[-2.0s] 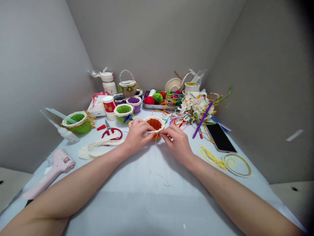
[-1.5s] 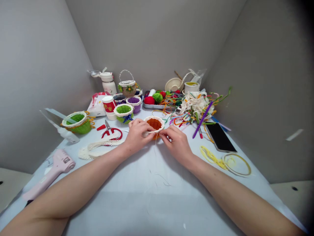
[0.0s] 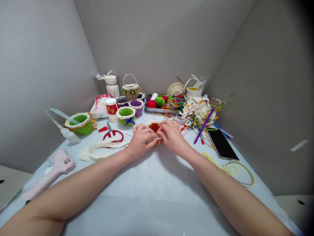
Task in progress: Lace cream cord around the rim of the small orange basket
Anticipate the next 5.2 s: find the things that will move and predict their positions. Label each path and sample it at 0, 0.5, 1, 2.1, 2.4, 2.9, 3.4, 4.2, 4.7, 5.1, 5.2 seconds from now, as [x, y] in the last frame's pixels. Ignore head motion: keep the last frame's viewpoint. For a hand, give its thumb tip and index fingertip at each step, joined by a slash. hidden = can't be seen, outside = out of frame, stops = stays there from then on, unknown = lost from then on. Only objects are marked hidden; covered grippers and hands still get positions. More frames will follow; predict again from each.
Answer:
thin cream lacing cord: [157, 149] [154, 152] [159, 150] [166, 139] [167, 137] [160, 138] [162, 135] [160, 136] [158, 137] [156, 139] [155, 141]
right hand: [159, 131]/[158, 135] [233, 87]/[233, 103] [176, 132]/[177, 130] unknown

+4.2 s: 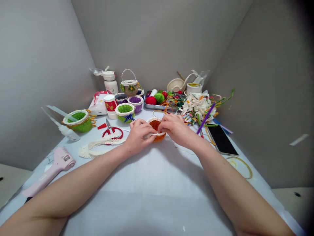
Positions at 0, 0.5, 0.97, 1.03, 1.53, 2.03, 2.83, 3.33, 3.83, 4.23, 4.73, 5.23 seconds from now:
thin cream lacing cord: [160, 132] [158, 133] [156, 135] [156, 137] [150, 142] [156, 165] [148, 180] [152, 173] [158, 164] stops
thick cream cord bundle: [102, 144] [103, 143] [102, 144] [102, 144] [102, 144] [101, 144] [102, 143] [101, 144] [101, 144] [101, 143] [131, 143] [128, 140]
left hand: [155, 134]/[157, 134] [155, 134]/[156, 134] [154, 134]/[156, 134] [154, 133]/[156, 133] [154, 132]/[155, 134] [154, 133]/[155, 132] [155, 134]/[155, 133] [155, 134]/[156, 134] [155, 134]/[157, 133] [154, 135]/[156, 130] [151, 133]/[144, 139] [145, 126]/[148, 125]
right hand: [162, 128]/[159, 133] [162, 129]/[154, 131] [159, 129]/[155, 131] [160, 129]/[155, 132] [142, 147]/[145, 152] [142, 211]/[146, 216] outside unknown

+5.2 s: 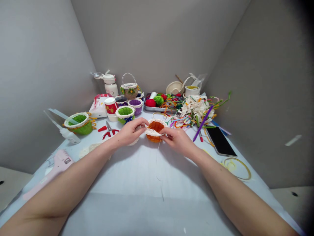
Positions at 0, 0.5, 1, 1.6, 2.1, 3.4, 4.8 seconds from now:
thin cream lacing cord: [158, 164] [158, 164] [158, 164] [158, 164] [158, 164] [161, 145] [159, 148]
thick cream cord bundle: [129, 142] [101, 146] [101, 144] [103, 142] stops
left hand: [145, 128]/[148, 127] [145, 132]/[146, 133] [146, 131]/[151, 132] [150, 136]/[152, 135] [156, 135]/[156, 134] stops
right hand: [162, 137]/[159, 137] [160, 138]/[158, 133] [157, 137]/[155, 136] [158, 137]/[156, 136] [160, 136]/[157, 134] [173, 138]/[167, 139] [162, 136]/[162, 140]

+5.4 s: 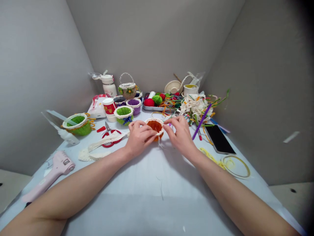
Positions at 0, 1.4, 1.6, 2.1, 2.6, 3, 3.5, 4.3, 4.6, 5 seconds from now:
thin cream lacing cord: [159, 143] [166, 146] [159, 142] [199, 113] [182, 128] [158, 136] [158, 136] [159, 135] stops
right hand: [163, 126]/[164, 124] [193, 123]/[198, 126] [160, 139]/[162, 141] [237, 85]/[237, 95] [199, 114]/[200, 113] [159, 138]/[156, 136] [159, 137]/[158, 137] [162, 131]/[160, 136] stops

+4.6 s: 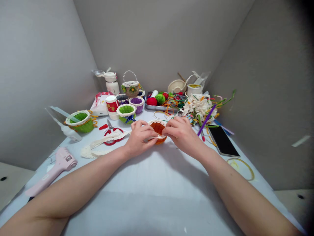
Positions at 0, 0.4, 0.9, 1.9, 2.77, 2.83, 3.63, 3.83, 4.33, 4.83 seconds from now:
thin cream lacing cord: [163, 134] [163, 134] [160, 138] [156, 140] [155, 148] [156, 144] [152, 178] [153, 172] [155, 158] [156, 159]
right hand: [165, 131]/[164, 136] [165, 132]/[164, 137] [162, 133]/[161, 139] [158, 140]/[155, 141] [146, 180]/[147, 179] [153, 162]/[153, 161] outside unknown

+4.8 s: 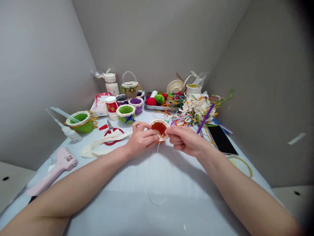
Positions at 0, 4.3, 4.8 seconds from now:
small orange woven basket: [159, 130] [149, 132] [148, 134]
thick cream cord bundle: [106, 139] [92, 146] [84, 149]
left hand: [159, 139]/[159, 140] [137, 132]/[142, 123] [146, 142]/[154, 134]

